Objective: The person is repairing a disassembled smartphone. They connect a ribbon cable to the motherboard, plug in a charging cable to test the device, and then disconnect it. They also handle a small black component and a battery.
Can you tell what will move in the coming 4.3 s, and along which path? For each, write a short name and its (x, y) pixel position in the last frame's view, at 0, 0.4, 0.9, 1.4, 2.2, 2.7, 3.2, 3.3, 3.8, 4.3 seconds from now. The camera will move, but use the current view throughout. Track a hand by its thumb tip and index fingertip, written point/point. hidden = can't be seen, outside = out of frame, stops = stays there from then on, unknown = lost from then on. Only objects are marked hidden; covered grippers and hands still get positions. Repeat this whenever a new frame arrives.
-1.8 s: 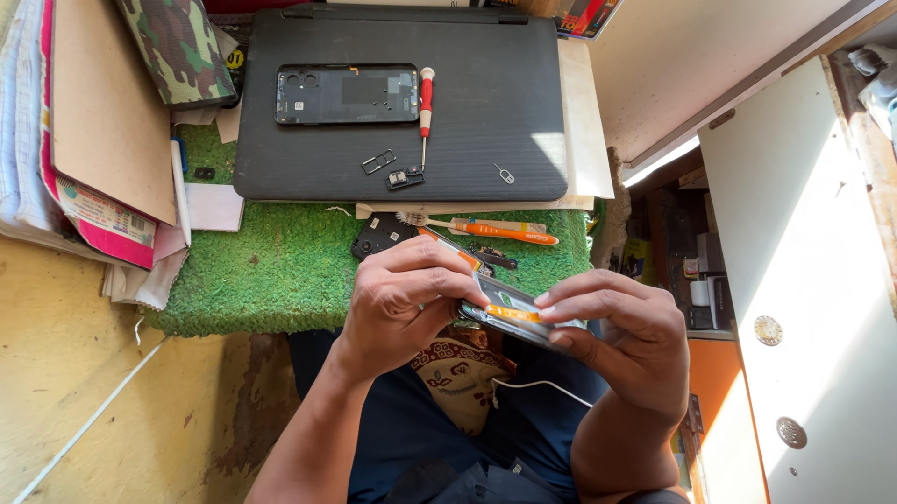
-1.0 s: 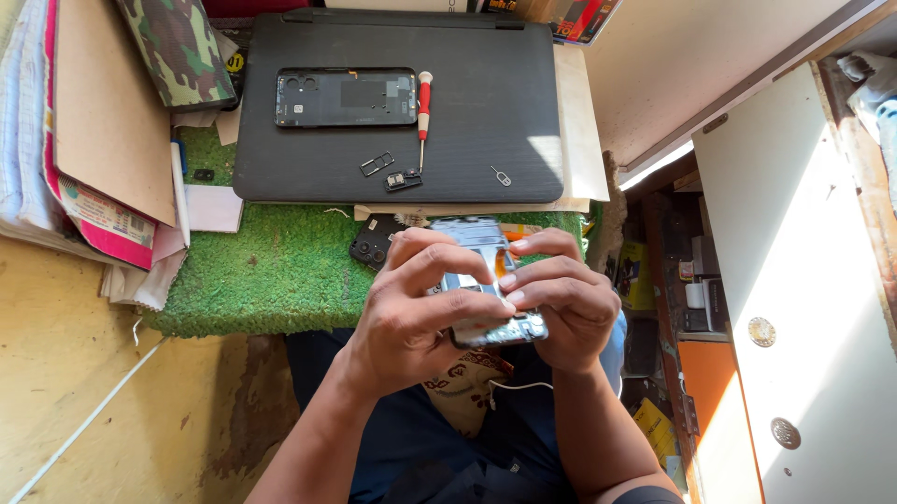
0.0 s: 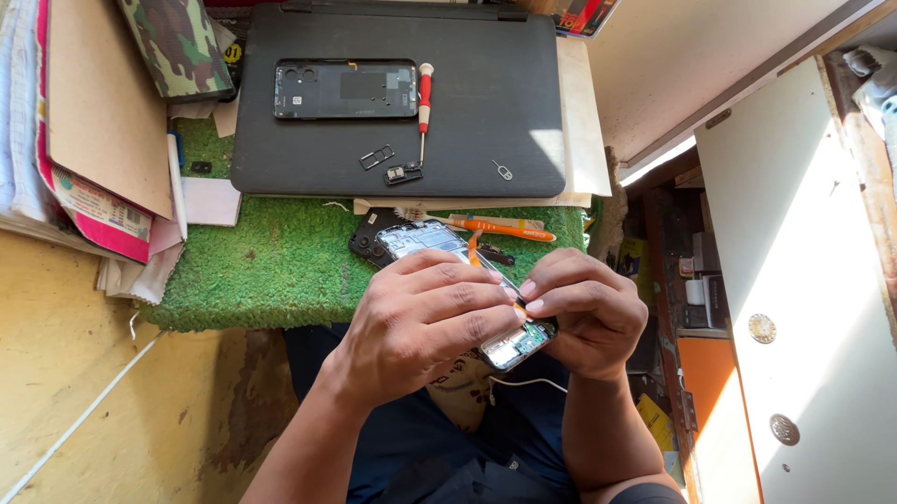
phone frame with orange ribbon cable: (462, 287) (460, 290) (460, 291) (495, 223) (487, 185) (517, 222) (509, 225) (508, 228) (500, 220) (513, 222)
left hand: (499, 329)/(519, 316) (495, 331)/(518, 315) (488, 331)/(509, 315) (472, 250)/(448, 207) (478, 248)/(473, 217) (497, 274)/(499, 233) (489, 277)/(494, 237) (487, 277)/(492, 238) (474, 264)/(477, 225) (472, 259)/(481, 198)
right hand: (517, 330)/(532, 303) (526, 318)/(536, 304) (518, 319)/(540, 301) (525, 274)/(542, 276) (481, 278)/(494, 250) (544, 226)/(548, 217) (553, 227)/(558, 221) (556, 225)/(563, 219) (546, 242)/(543, 232) (517, 256)/(510, 247)

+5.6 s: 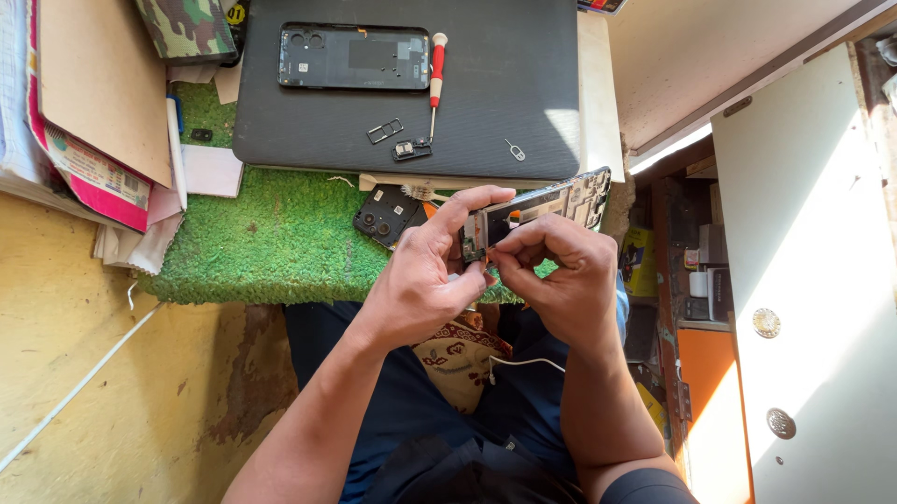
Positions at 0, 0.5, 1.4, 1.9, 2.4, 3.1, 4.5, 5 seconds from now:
phone frame with orange ribbon cable: (535, 217) (544, 223) (532, 173) (546, 186) (509, 227) (505, 231) (507, 238) (504, 240)
left hand: (483, 268)/(508, 196) (479, 272)/(514, 201) (499, 243)/(484, 167) (512, 255)/(500, 181) (512, 260)/(510, 217) (513, 263)/(507, 212) stops
right hand: (499, 251)/(504, 245) (498, 256)/(508, 245) (503, 232)/(614, 156) (571, 193)/(627, 141) (524, 227)/(560, 152) (513, 241)/(552, 155) (521, 237)/(567, 153) (513, 236)/(568, 153)

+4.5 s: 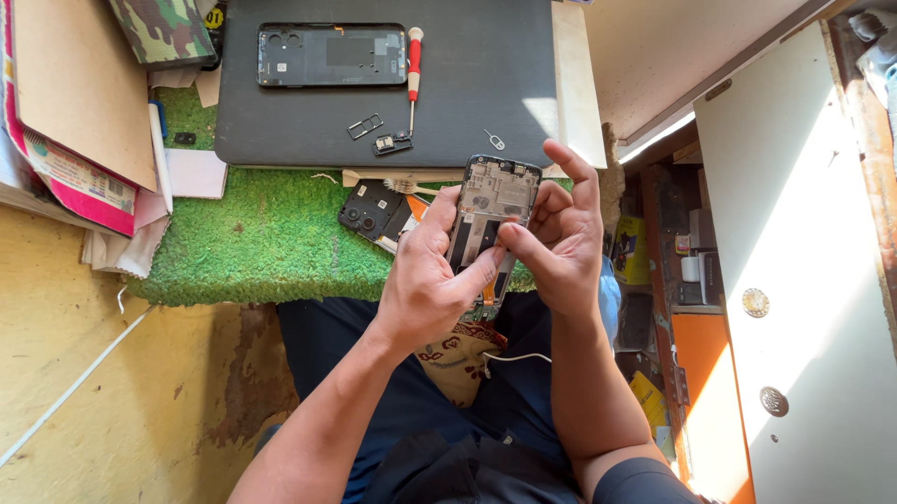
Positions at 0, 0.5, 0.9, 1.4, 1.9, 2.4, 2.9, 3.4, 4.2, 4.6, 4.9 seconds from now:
phone frame with orange ribbon cable: (492, 228) (490, 230) (468, 220) (481, 228) (464, 208) (519, 37) (484, 51) stops
left hand: (502, 250)/(494, 199) (500, 247)/(492, 197) (480, 226)/(473, 180) (474, 227)/(479, 195) (470, 213)/(464, 174) (359, 154)/(342, 123) (367, 163)/(353, 140) (468, 251)/(447, 213) (478, 272)/(442, 212) (477, 273)/(419, 202) (443, 240)/(426, 216)
right hand: (509, 227)/(551, 142) (501, 227)/(552, 143) (477, 271)/(506, 160) (496, 217)/(500, 207) (492, 213)/(494, 175) (539, 30)/(539, 17) (517, 123)/(520, 115) (498, 265)/(508, 217) (515, 227)/(516, 218) (504, 245)/(510, 220) (502, 223)/(507, 213)

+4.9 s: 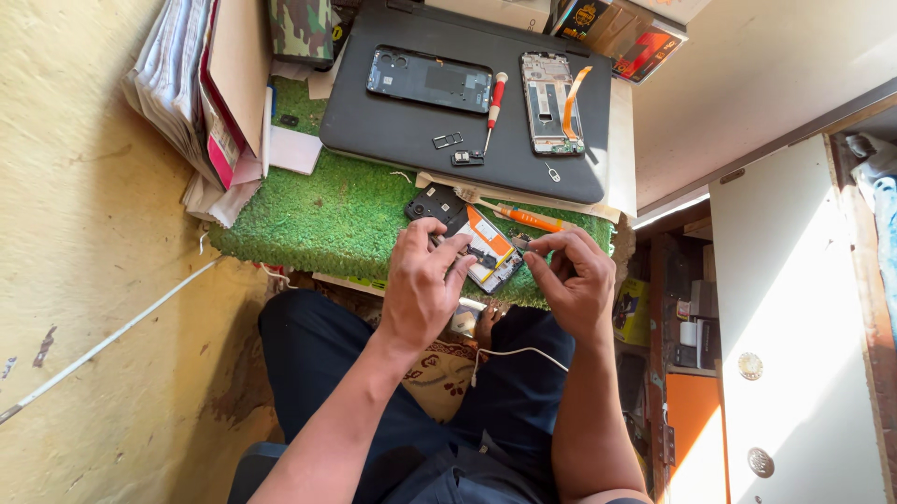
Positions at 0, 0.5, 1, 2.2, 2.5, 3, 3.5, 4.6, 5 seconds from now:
small black circuit board: (521, 244) (521, 244) (521, 244) (547, 243) (552, 240) (577, 251) (552, 258) (507, 271) (507, 269)
black speaker module: (476, 255) (479, 285) hidden (469, 238) stops
left hand: (475, 260)/(464, 235) (501, 283)/(493, 277) (503, 279)/(494, 272) (472, 246)/(459, 231) (472, 248)/(459, 234) (474, 249)/(458, 231) (475, 250)/(463, 233) (479, 256)/(470, 239) (477, 256)/(469, 239)
right hand: (529, 255)/(536, 247) (534, 266)/(536, 251) (529, 269)/(532, 253) (551, 250)/(555, 243) (568, 251)/(571, 248) (583, 266)/(596, 263) (558, 283)/(567, 280) (519, 293)/(524, 278) (510, 296)/(517, 278)

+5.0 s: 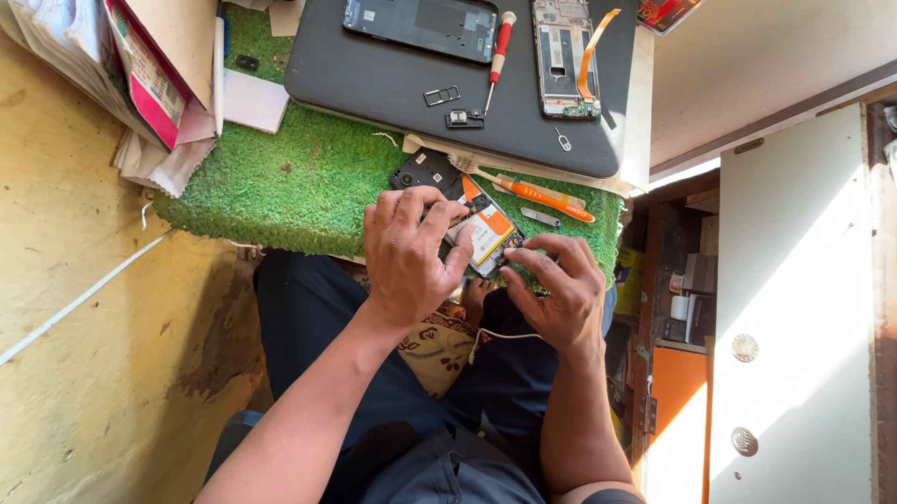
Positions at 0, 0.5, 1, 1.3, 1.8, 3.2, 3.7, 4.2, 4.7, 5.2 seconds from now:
small black circuit board: (506, 251) (506, 249) (501, 249) (501, 249) (500, 249) (492, 255) (491, 255) (490, 257) (490, 257) (485, 262)
left hand: (469, 227)/(461, 207) (506, 273)/(491, 254) (498, 275)/(492, 256) (499, 275)/(491, 254) (491, 270)/(487, 257) (485, 277)/(474, 268) (483, 270)/(470, 269) (486, 272)/(475, 272) (475, 284)/(474, 278) (479, 289)/(476, 267)
right hand: (503, 269)/(511, 251) (511, 265)/(531, 242) (516, 262)/(524, 242) (509, 266)/(511, 250) (508, 264)/(512, 249) (493, 271)/(513, 249) (494, 272)/(513, 249) (492, 274)/(499, 253) (491, 277)/(492, 258) (495, 269)/(493, 246)

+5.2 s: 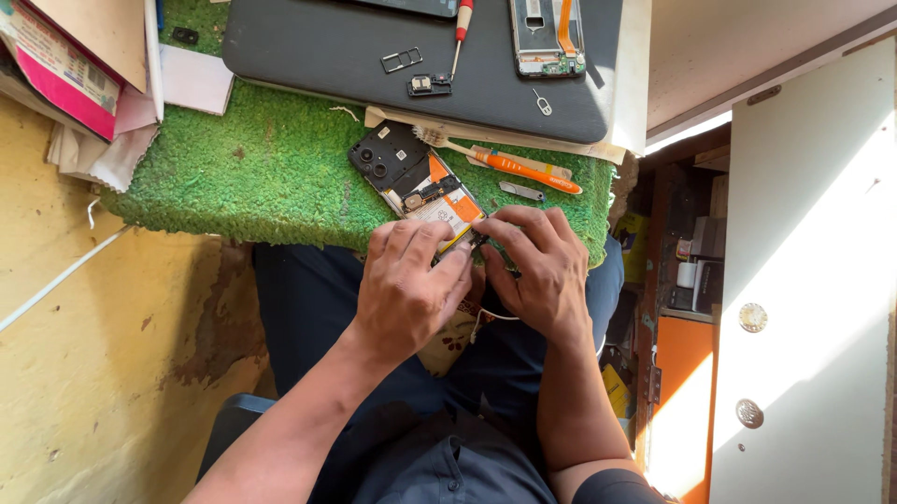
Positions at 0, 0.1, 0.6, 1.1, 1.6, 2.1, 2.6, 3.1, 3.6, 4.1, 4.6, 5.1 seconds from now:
small black circuit board: (474, 238) (474, 238) hidden hidden hidden hidden hidden hidden (483, 236) (459, 235) stops
left hand: (468, 267)/(464, 244) (469, 265)/(466, 242) (485, 255)/(485, 233) (495, 248)/(495, 228) (495, 257)/(493, 235) (486, 262)/(484, 240) (485, 264)/(483, 239) (481, 258)/(483, 236) (459, 251)/(469, 236) (437, 242)/(435, 229) stops
right hand: (485, 245)/(481, 220) (487, 243)/(483, 222) (504, 237)/(496, 217) (517, 230)/(513, 211) (518, 241)/(510, 215) (509, 248)/(500, 221) (508, 250)/(501, 222) (507, 250)/(501, 222) (497, 239)/(499, 210) (464, 243)/(473, 213) (468, 245)/(472, 220) (474, 225)/(467, 222)

